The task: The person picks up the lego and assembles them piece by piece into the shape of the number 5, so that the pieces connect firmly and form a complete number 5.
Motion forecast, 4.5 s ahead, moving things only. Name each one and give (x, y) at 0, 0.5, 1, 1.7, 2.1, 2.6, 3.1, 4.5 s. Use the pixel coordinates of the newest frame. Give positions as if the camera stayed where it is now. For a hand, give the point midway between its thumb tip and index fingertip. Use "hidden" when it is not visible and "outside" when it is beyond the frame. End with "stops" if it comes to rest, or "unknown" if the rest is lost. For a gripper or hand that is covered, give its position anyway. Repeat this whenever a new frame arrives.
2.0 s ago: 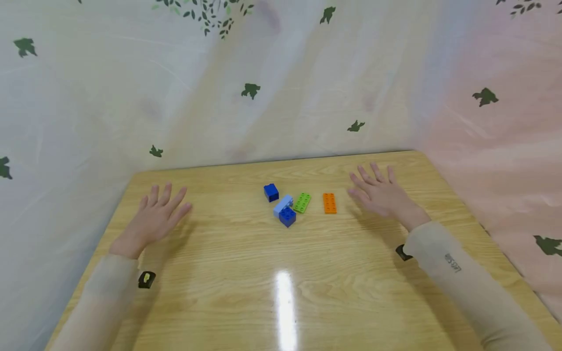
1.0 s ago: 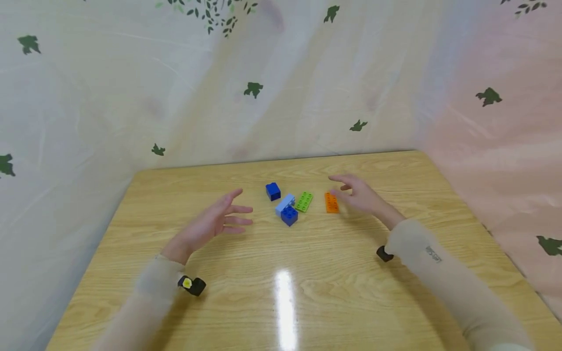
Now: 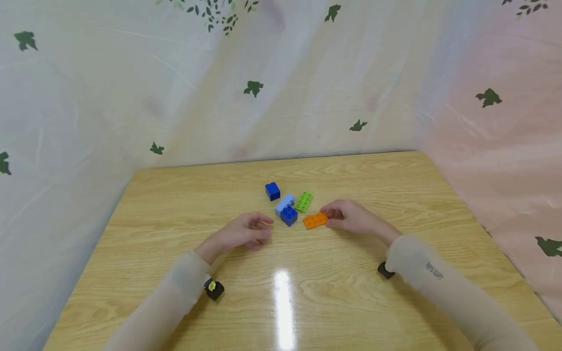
orange flat lego plate: (316, 220) (304, 228) (293, 231) (287, 234) stops
right hand: (324, 218) (312, 228) (301, 230) (294, 231) (295, 231) (296, 229) (293, 214) (295, 215)

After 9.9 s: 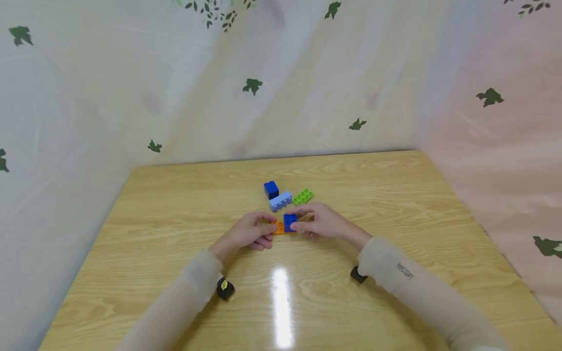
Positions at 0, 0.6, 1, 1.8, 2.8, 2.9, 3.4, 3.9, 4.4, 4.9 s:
light blue long lego brick: (281, 202) (281, 202) (281, 199) (281, 202) (282, 204) (282, 204) (283, 203) (282, 201) (279, 205) (286, 214)
left hand: (277, 225) (275, 207) (276, 203) (279, 207) (280, 210) (280, 210) (280, 209) (278, 206) (275, 206) (279, 212)

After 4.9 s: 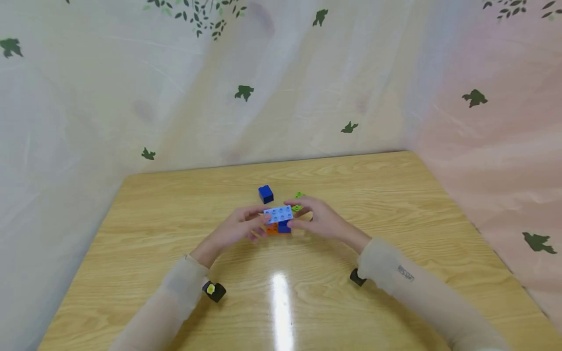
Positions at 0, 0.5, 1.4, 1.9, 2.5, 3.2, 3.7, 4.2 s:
left hand: (272, 213) (270, 208) (273, 215) (273, 215) (274, 216) (275, 217) (273, 215) (263, 192)

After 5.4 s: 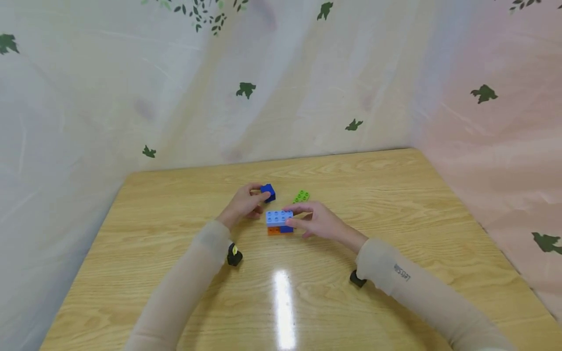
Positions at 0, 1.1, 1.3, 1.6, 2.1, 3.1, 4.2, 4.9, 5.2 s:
dark blue square lego brick: (268, 192) (290, 204) (291, 204) (285, 199) (277, 193) (267, 212) stops
left hand: (268, 190) (291, 202) (290, 203) (285, 201) (279, 195) (270, 215) (274, 215) stops

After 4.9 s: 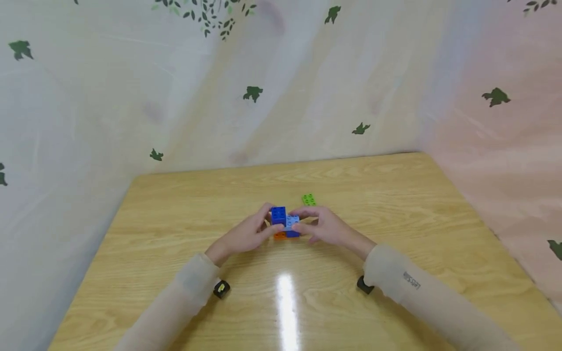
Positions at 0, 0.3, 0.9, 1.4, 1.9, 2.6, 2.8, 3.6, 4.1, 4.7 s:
lime green flat lego plate: (309, 200) (309, 200) (309, 200) (309, 200) (311, 204) (310, 203) (309, 205) (309, 207) (302, 200) (290, 202)
right hand: (292, 220) (292, 219) (297, 211) (313, 197) (309, 202) (311, 204) (311, 207) (311, 207) (304, 200) (292, 201)

